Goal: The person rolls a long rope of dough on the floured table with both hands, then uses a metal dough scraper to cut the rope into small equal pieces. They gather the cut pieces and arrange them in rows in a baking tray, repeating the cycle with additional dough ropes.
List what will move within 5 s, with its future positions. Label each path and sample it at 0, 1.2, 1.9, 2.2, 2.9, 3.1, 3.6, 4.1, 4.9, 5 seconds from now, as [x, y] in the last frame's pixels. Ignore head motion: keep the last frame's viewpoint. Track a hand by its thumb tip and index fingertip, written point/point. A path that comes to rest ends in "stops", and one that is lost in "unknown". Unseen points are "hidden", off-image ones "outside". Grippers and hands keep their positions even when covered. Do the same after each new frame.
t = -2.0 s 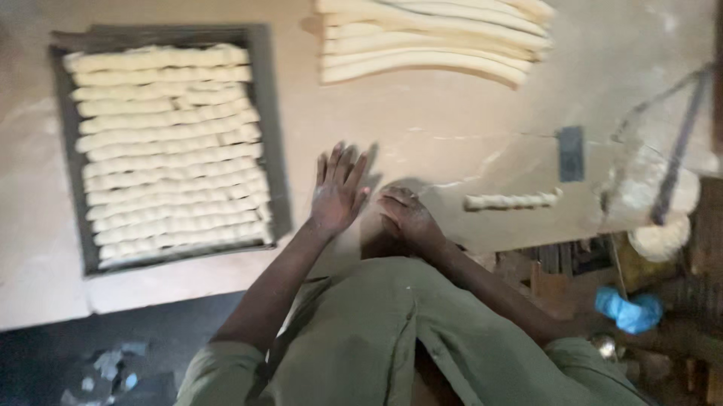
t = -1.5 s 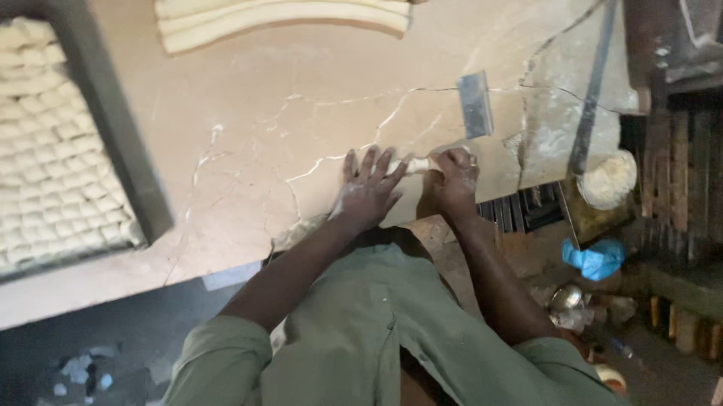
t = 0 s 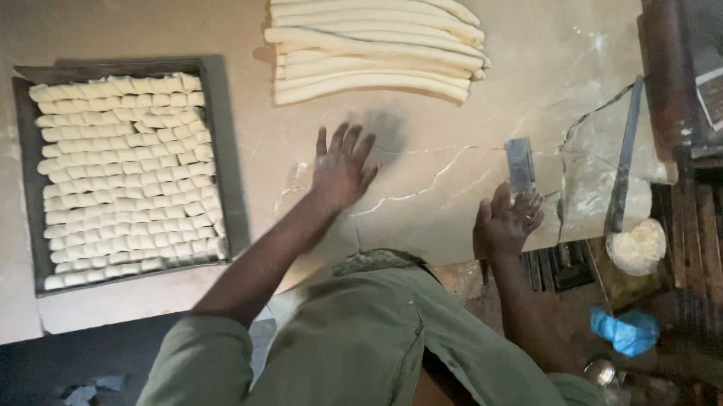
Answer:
metal dough scraper: [520, 165] [520, 165] [520, 165] [520, 165] [520, 165] [520, 165] [520, 165] [520, 165] [354, 244] [309, 261]
long dough rope: [373, 80] [382, 179] [391, 159] [399, 207] [389, 198] [401, 231] [393, 170] [398, 226] [382, 217] [380, 217]
left hand: [377, 167]/[371, 134] [365, 184]/[352, 150] [363, 126]/[342, 90] [381, 232]/[374, 198] [335, 211]/[338, 178] [337, 272]/[337, 241] [299, 142]/[269, 112] [334, 275]/[311, 245] [278, 239]/[273, 217] [282, 241]/[277, 219]
right hand: [482, 197]/[508, 175] [402, 194]/[406, 165] [431, 96]/[453, 57] [461, 195]/[472, 165] [392, 183]/[407, 151] [423, 252]/[431, 221] [466, 131]/[482, 112] [486, 243]/[498, 211] [366, 254]/[370, 223] [334, 271]/[329, 233]

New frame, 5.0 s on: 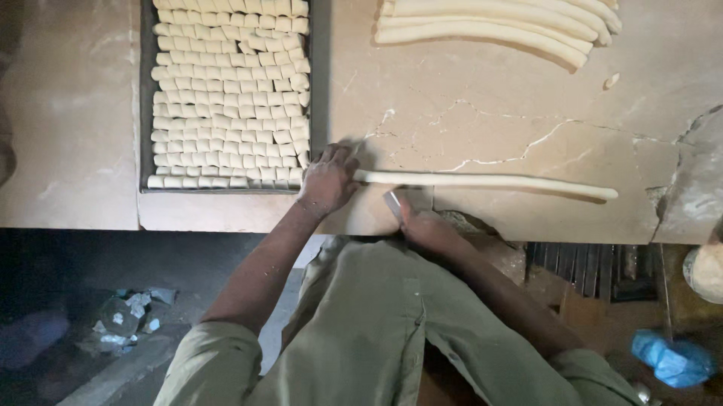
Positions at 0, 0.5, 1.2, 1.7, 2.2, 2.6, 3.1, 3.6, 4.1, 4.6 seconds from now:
metal dough scraper: [394, 206] [392, 172] [438, 174] [467, 178] [499, 181] [509, 182] [546, 183] [574, 190] [593, 194] [616, 177]
long dough rope: [463, 180] [467, 180] [485, 180] [479, 182] [475, 182] stops
left hand: [357, 187]/[356, 164] [373, 191]/[368, 160] [402, 191]/[402, 175] [429, 193]/[430, 174] [458, 193]/[457, 175] [487, 195]/[487, 173] [520, 195]/[517, 176] [545, 203]/[544, 184] [572, 205]/[572, 187] [584, 211]/[581, 183]
right hand: [402, 227]/[403, 189] [393, 193]/[407, 153] [432, 195]/[445, 164] [462, 197]/[476, 167] [490, 197]/[505, 167] [512, 201]/[528, 171] [544, 198]/[557, 178] [567, 204]/[583, 184] [591, 210]/[607, 190] [602, 190]/[619, 192]

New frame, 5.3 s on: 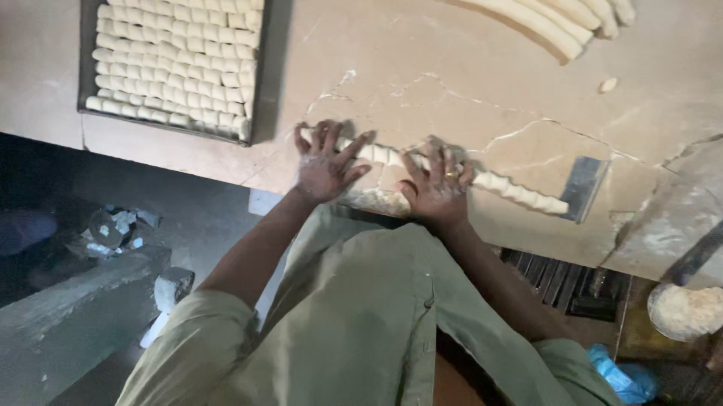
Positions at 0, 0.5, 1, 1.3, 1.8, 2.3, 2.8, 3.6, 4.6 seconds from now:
metal dough scraper: [583, 187] [583, 187] [583, 187] [583, 187] [583, 187] [583, 187] [583, 187] [610, 170] [671, 140]
long dough rope: [418, 164] [247, 103] [173, 105] [167, 102] [167, 102] [167, 102] [167, 102] hidden hidden
short row of dough pieces: hidden [500, 188] [500, 188] [500, 188] [532, 200] [358, 143] [203, 119] hidden hidden
long dough rope: [497, 5] [497, 5] [497, 5] [497, 5] [497, 5] [497, 5] [497, 5] [497, 5] [435, 110]
left hand: [372, 168]/[370, 130] [235, 114]/[233, 90] [143, 114]/[141, 78] [212, 115]/[205, 85] [494, 214]/[519, 185] [353, 152]/[357, 132] [212, 130]/[203, 93] [479, 78]/[496, 30] [412, 177]/[425, 138]
right hand: [400, 185]/[406, 155] [282, 126]/[284, 102] [228, 151]/[216, 107] [316, 155]/[315, 125] [551, 216]/[556, 195] [378, 157]/[369, 136] [262, 159]/[250, 134] [560, 170]/[601, 149] [469, 170]/[495, 140]

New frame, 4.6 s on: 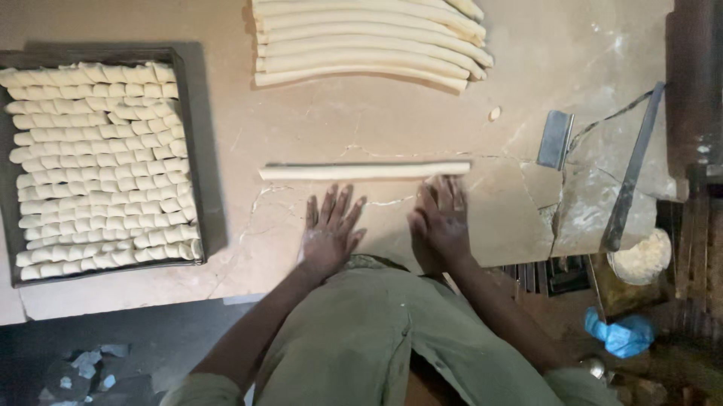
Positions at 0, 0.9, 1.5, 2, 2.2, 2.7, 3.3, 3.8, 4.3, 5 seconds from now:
metal dough scraper: [555, 140] [555, 140] [555, 140] [555, 140] [555, 140] [555, 140] [555, 140] [557, 138] [437, 193] [301, 217]
long dough rope: [365, 170] [377, 199] [371, 170] [376, 222] [364, 177] [378, 234] [377, 188] [365, 229] [370, 212] [368, 215]
left hand: [365, 233]/[364, 197] [371, 212]/[364, 176] [334, 146]/[334, 106] [316, 241]/[309, 210] [285, 140]/[260, 111] [338, 265]/[307, 241] [366, 163]/[335, 132] [381, 254]/[374, 221] [275, 228]/[272, 212] [281, 234]/[278, 211]
right hand: [411, 213]/[423, 182] [432, 189]/[440, 155] [399, 118]/[422, 87] [442, 214]/[455, 187] [446, 122]/[472, 92] [448, 254]/[464, 220] [444, 163]/[464, 127] [533, 146]/[573, 138] [425, 202]/[432, 185] [307, 234]/[314, 205]

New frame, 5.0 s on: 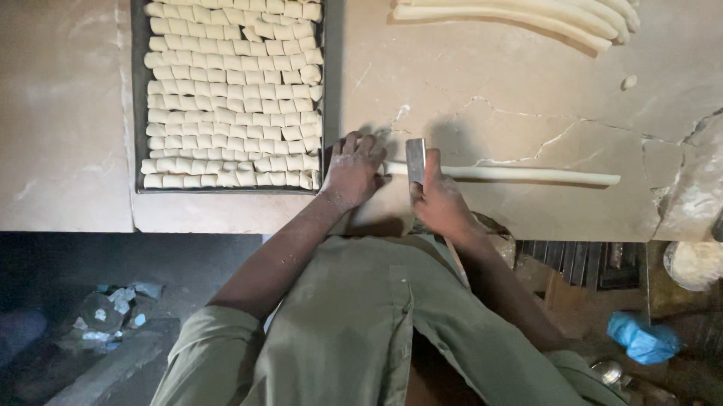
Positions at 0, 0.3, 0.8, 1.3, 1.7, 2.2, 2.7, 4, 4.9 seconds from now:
metal dough scraper: [416, 165] [430, 165] [464, 166] [496, 167] [499, 171] [530, 169] [556, 173] [615, 180] hidden
long dough rope: [477, 174] [482, 174] [495, 173] [484, 172] [488, 173] [486, 172] [482, 170] [492, 171] [482, 171]
left hand: [382, 183]/[382, 159] [397, 182]/[400, 157] [421, 181]/[421, 160] [452, 185]/[452, 162] [475, 188]/[475, 162] [501, 188]/[503, 161] [528, 188]/[525, 161] [583, 194]/[585, 175] [608, 107]/[621, 79]
right hand: [412, 185]/[425, 156] [429, 186]/[445, 152] [455, 182]/[469, 153] [483, 181]/[496, 154] [501, 188]/[515, 160] [529, 191]/[545, 155] [557, 191]/[577, 162] [620, 187]/[633, 193] [619, 107]/[627, 80]

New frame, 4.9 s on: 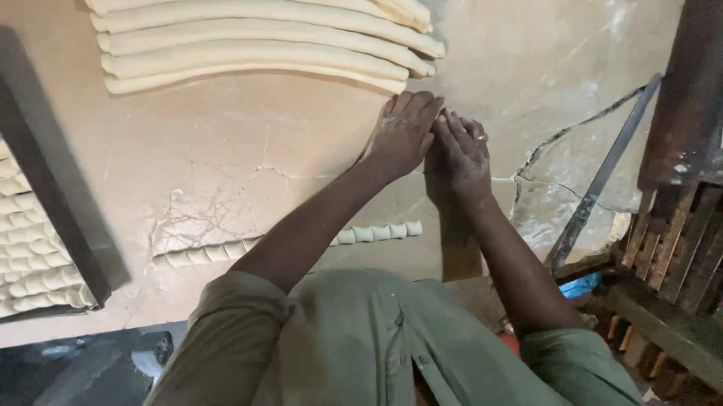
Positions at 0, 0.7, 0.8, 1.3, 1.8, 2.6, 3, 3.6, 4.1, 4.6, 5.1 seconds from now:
metal dough scraper: hidden [467, 208] [467, 208] [467, 208] [467, 208] [467, 208] [467, 208] [467, 208] [467, 208] [500, 155] [496, 160]
long dough rope: [286, 244] [286, 244] [273, 241] [144, 231] [6, 273] hidden hidden hidden hidden hidden hidden
short row of dough pieces: hidden hidden hidden [316, 265] [316, 265] [382, 245] [243, 267] outside hidden hidden hidden
long dough rope: [255, 64] [255, 64] [255, 64] [255, 64] [255, 64] [255, 64] [255, 64] [255, 64] [255, 64] [268, 55] [290, 151]
long dough rope: [255, 52] [255, 52] [255, 52] [255, 52] [255, 52] [255, 52] [255, 52] [255, 52] [255, 52] [268, 38] [263, 68]
left hand: [431, 137]/[441, 102] [156, 222]/[132, 194] [211, 241]/[179, 209] [133, 242]/[124, 219] [37, 265]/[8, 233] [370, 240]/[374, 207] [262, 236]/[265, 212] outside [231, 227]/[213, 183] [315, 47]/outside [303, 112]/[280, 68]
right hand: [439, 139]/[438, 112] [334, 188]/[349, 150] [292, 243]/[288, 210] [183, 237]/[175, 216] [67, 290]/[36, 254] [406, 229]/[418, 208] [280, 238]/[265, 223] outside [382, 212]/[413, 186] [456, 181]/[491, 151] [452, 182]/[482, 157]

